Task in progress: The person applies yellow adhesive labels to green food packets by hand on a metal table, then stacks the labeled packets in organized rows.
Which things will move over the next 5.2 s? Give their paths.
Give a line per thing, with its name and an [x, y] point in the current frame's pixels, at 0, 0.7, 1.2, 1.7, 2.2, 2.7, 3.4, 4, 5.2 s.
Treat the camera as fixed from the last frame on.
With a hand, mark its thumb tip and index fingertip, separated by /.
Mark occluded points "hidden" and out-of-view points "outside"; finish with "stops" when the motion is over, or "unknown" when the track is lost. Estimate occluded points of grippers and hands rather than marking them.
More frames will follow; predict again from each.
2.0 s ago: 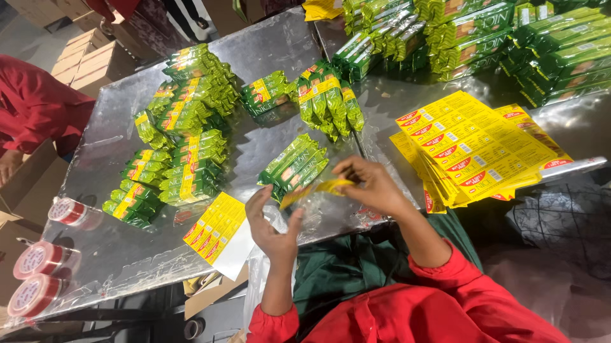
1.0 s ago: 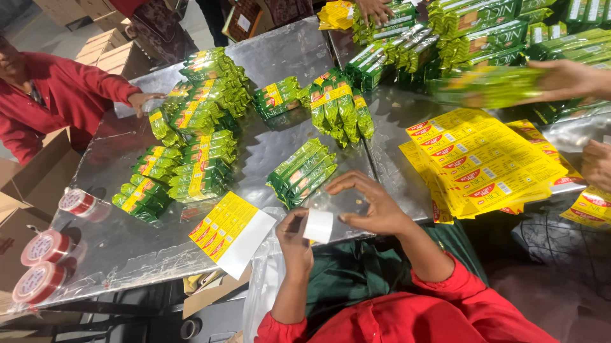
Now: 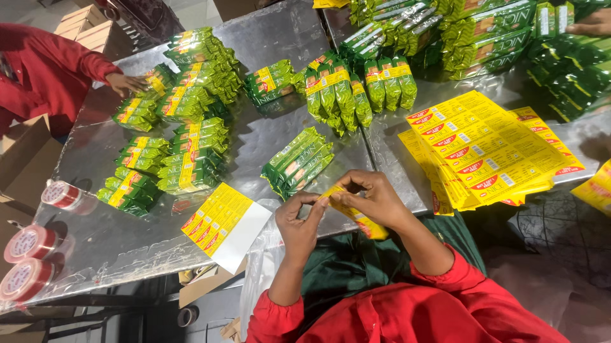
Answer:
yellow adhesive label: [355, 212] [353, 178] [339, 197] [338, 199] [323, 190] [316, 184] [298, 200] [178, 221] [123, 146]
bundle of green biscuit packets: [298, 163] [307, 162] [314, 181] [313, 182] [315, 170] [313, 171] [297, 184] [176, 222] [124, 152]
left hand: [323, 201]/[321, 200] [298, 186]/[287, 173] [322, 213]/[315, 190] [322, 214]/[319, 191] [298, 196]/[294, 160] [310, 196]/[292, 163] [311, 211]/[288, 195] [186, 233]/[176, 228] [180, 184]/[152, 166]
right hand: [339, 199]/[337, 192] [352, 172]/[351, 168] [336, 185]/[334, 170] [331, 187]/[332, 173] [328, 193]/[329, 170] [330, 185]/[331, 172] [311, 222]/[316, 177] [318, 214]/[319, 190] [313, 216]/[311, 194]

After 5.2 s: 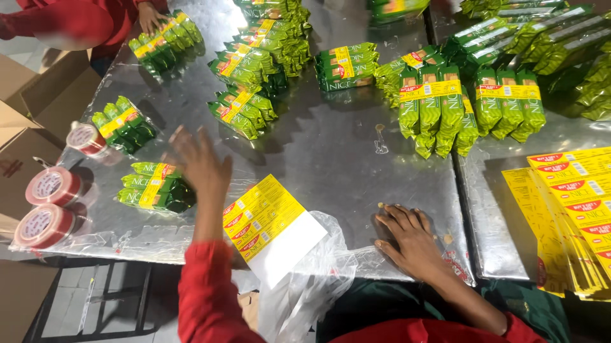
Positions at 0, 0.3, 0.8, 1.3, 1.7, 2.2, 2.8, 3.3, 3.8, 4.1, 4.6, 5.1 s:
yellow-banded green packet bundle: [243, 111] [243, 111] [233, 107] [207, 148] stops
yellow-banded green packet bundle: [243, 67] [243, 67] [243, 67] [211, 59] [202, 51] [202, 51] [202, 51] [202, 51] [202, 51] [202, 51] [202, 51] hidden
yellow-banded green packet bundle: [347, 67] [347, 67] [347, 67] [347, 67] [358, 54] [282, 52] [303, 54] stops
yellow-banded green packet bundle: [431, 99] [431, 99] [431, 99] [431, 99] [431, 99] [431, 99] [448, 85] [248, 119] stops
yellow-banded green packet bundle: [454, 129] [454, 129] [454, 129] [454, 129] [454, 129] [454, 129] [454, 129] [454, 129] [407, 116] [305, 119] [305, 105] [305, 105]
yellow-banded green packet bundle: [403, 71] [403, 71] [403, 71] [403, 71] [403, 71] [403, 71] [403, 71] [403, 71] [371, 63] [294, 68] [299, 58] [299, 58]
yellow-banded green packet bundle: hidden hidden hidden hidden [517, 73] [517, 73] [517, 73] [517, 73] [517, 73] [517, 73] [529, 60] [476, 57]
left hand: [227, 162]/[201, 135] [176, 205]/[159, 210] [284, 105]/[276, 80] [273, 83]/[246, 77] [350, 85]/[347, 62] [285, 75]/[287, 52] [466, 113]/[445, 63] [421, 100]/[403, 57] [418, 105]/[394, 71] [312, 103]/[285, 78] [576, 102]/[553, 42] [469, 88]/[446, 48]
right hand: [378, 243]/[379, 215] [379, 243]/[380, 215] [378, 241]/[381, 213] [379, 248]/[379, 217] [380, 247]/[379, 216] [379, 250]/[376, 220] [382, 250]/[378, 221] [379, 251]/[377, 224] [384, 252]/[381, 224] [386, 255]/[383, 224] [391, 267]/[400, 261] [385, 254]/[392, 240]

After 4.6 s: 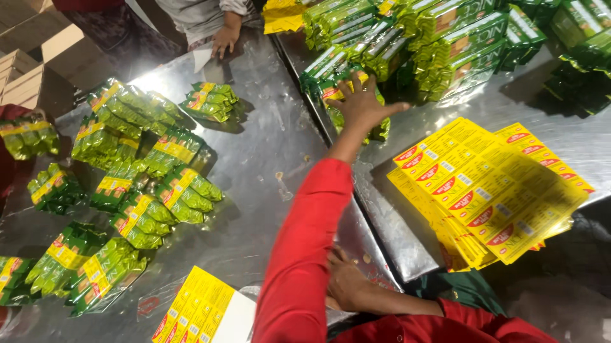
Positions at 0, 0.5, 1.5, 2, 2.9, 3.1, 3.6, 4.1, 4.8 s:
large stack of green packets: [458, 55] [458, 55] [458, 55] [458, 55] [458, 55] [458, 55] [449, 44] [377, 104] [298, 195]
yellow-banded green packet bundle: [351, 97] [316, 103] [106, 188] stops
yellow-banded green packet bundle: [365, 129] [365, 129] [349, 116] [247, 169] [138, 193] stops
left hand: [402, 112]/[369, 74] [331, 123]/[301, 98] [377, 122]/[342, 98] [258, 176]/[235, 156] [345, 200]/[324, 174] [346, 200]/[324, 174] [350, 200]/[326, 175] [318, 154]/[307, 144] [260, 201]/[242, 189]
right hand: [331, 304]/[339, 292] [320, 295]/[324, 277] [314, 296]/[307, 268] [308, 299]/[300, 272] [427, 145]/[426, 115] outside [473, 4]/[484, 11] [397, 65]/[395, 74] [331, 168]/[331, 169]

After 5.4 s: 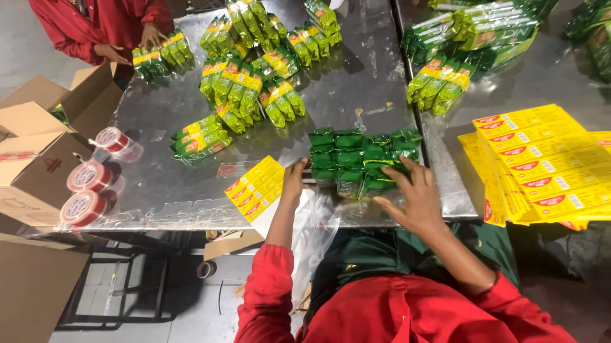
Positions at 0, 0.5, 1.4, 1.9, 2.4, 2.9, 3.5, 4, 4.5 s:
large stack of green packets: [365, 160] [375, 153] [366, 120] [370, 111] [366, 112] [361, 101] [361, 100] [359, 112] [359, 112]
yellow-banded green packet bundle: [240, 87] [240, 87] [240, 87] [240, 87] [240, 87] [240, 87] [240, 87] [237, 83] [182, 96]
yellow-banded green packet bundle: [441, 83] [441, 83] [441, 83] [449, 59] [454, 72] [332, 5] [258, 53] stops
left hand: [304, 158]/[312, 157] [327, 132]/[334, 129] [355, 94]/[345, 76] [389, 151]/[376, 100] [370, 152]/[369, 109] [368, 143]/[367, 109] [370, 144]/[365, 109] [281, 94]/[250, 64] [199, 93]/[187, 75]
right hand: [381, 198]/[392, 166] [407, 189]/[431, 158] [380, 202]/[372, 194] [414, 78]/[438, 58] [438, 79]/[479, 60] [331, 5]/outside [469, 58]/[484, 14] unknown

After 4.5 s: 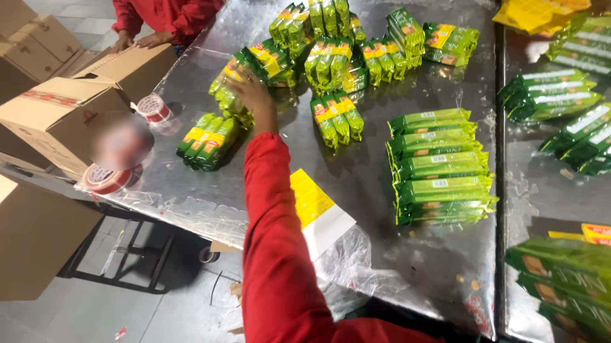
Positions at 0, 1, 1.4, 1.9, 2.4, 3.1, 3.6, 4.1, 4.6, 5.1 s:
partly used yellow label sheet: [313, 212] [313, 212] [302, 225] [310, 235] [341, 275] [341, 297] [305, 272] [313, 283] [298, 224] [302, 205]
yellow adhesive label: hidden hidden hidden hidden hidden [340, 288] [321, 261] [341, 262] [509, 232] [437, 283]
bundle of green biscuit packets: hidden [448, 240] [438, 225] [444, 230] stops
yellow-banded green packet bundle: [236, 84] [233, 102] stops
left hand: [255, 83]/[246, 61] [434, 266]/[429, 222] [345, 262]/[337, 250] [279, 285]/[298, 284] [322, 298]/[321, 294] [335, 325]/[322, 319] [311, 299]/[303, 280] [289, 270]/[289, 258] [281, 234]/[266, 228] [420, 251]/[418, 242]

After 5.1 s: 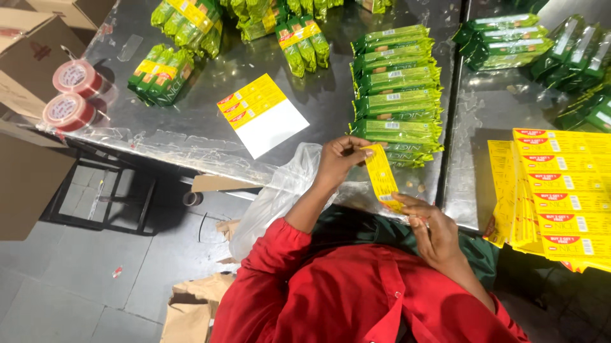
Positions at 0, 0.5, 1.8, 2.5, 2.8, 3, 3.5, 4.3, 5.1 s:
partly used yellow label sheet: [263, 115] [263, 115] [263, 115] [263, 115] [263, 115] [263, 115] [266, 114] [392, 170] [383, 195]
yellow adhesive label: [383, 176] [395, 151] [410, 167] [354, 167] [318, 150] [283, 109] [234, 40] stops
bundle of green biscuit packets: [399, 141] [399, 141] [411, 138] [355, 152] [317, 146] [284, 110] [235, 43] stops
left hand: [370, 152]/[369, 146] [389, 121]/[387, 116] [382, 160]/[387, 115] [359, 179]/[336, 156] [318, 166]/[302, 154] [279, 125]/[273, 121] [283, 116]/[272, 99] [348, 184]/[340, 154] [357, 193]/[348, 190]
right hand: [413, 213]/[407, 208] [400, 195]/[402, 188] [412, 173]/[419, 167] [354, 190]/[379, 146] [356, 182]/[357, 164] [355, 193]/[354, 172] [351, 194]/[353, 174] [415, 165]/[419, 149] [365, 192]/[368, 175]

